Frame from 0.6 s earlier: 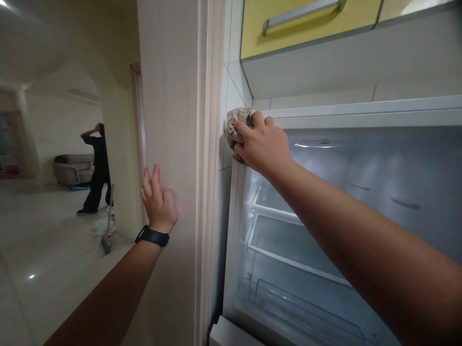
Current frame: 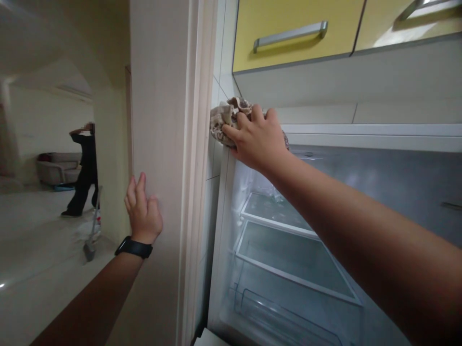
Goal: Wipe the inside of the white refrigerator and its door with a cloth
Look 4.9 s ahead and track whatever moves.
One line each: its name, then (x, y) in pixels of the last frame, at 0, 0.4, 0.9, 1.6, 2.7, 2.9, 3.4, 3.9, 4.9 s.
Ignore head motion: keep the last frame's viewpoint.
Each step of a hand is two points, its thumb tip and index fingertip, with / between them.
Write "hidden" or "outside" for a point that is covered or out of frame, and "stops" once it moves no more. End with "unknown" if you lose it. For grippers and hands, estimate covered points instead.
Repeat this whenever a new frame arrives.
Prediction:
grey-beige cleaning cloth: (232, 122) (254, 119) (320, 118) (329, 120) (326, 119) (327, 119) (326, 116) (323, 117) (252, 173)
left hand: (154, 197)/(143, 175) (154, 196)/(143, 175) (151, 220)/(140, 198) (149, 221)/(138, 200) (148, 220)/(137, 200) (147, 219)/(137, 199) (149, 214)/(137, 196) (190, 108)/(177, 83) (193, 119)/(192, 69)
right hand: (229, 142)/(233, 130) (255, 145)/(258, 123) (311, 133)/(325, 114) (325, 123)/(333, 114) (327, 126)/(332, 113) (326, 130)/(330, 112) (325, 130)/(330, 113) (305, 155)/(316, 128) (254, 170)/(254, 165)

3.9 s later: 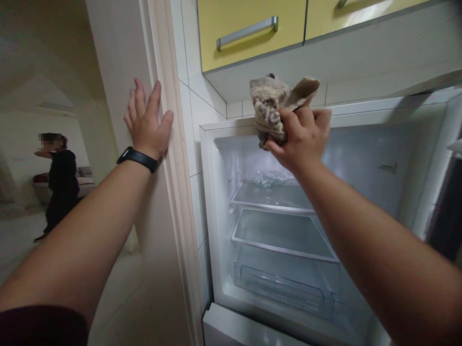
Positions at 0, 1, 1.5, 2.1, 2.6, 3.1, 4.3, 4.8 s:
grey-beige cleaning cloth: (274, 108) (236, 164) (235, 174) (233, 188) (225, 213) (235, 184) (244, 183) (244, 184)
left hand: (162, 115)/(148, 94) (169, 123)/(158, 80) (163, 122)/(157, 79) (168, 126)/(155, 84) (172, 124)/(157, 85) (169, 123)/(158, 84) (166, 119)/(155, 78) (166, 122)/(155, 80)
right hand: (266, 142)/(272, 117) (238, 161)/(238, 156) unknown

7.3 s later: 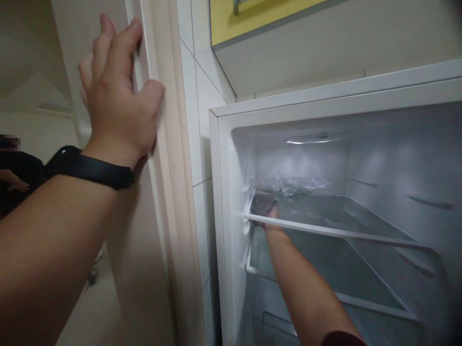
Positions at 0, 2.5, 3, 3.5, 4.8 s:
grey-beige cleaning cloth: (263, 207) (294, 258) (261, 256) (274, 271) (230, 151)
left hand: (154, 104)/(137, 29) (155, 109)/(138, 35) (157, 104)/(139, 31) (162, 110)/(138, 37) (160, 101)/(140, 30)
right hand: (268, 196)/(255, 200) (308, 233)/(293, 235) (264, 231)/(255, 240) (282, 252)/(276, 245) (224, 145)/(241, 134)

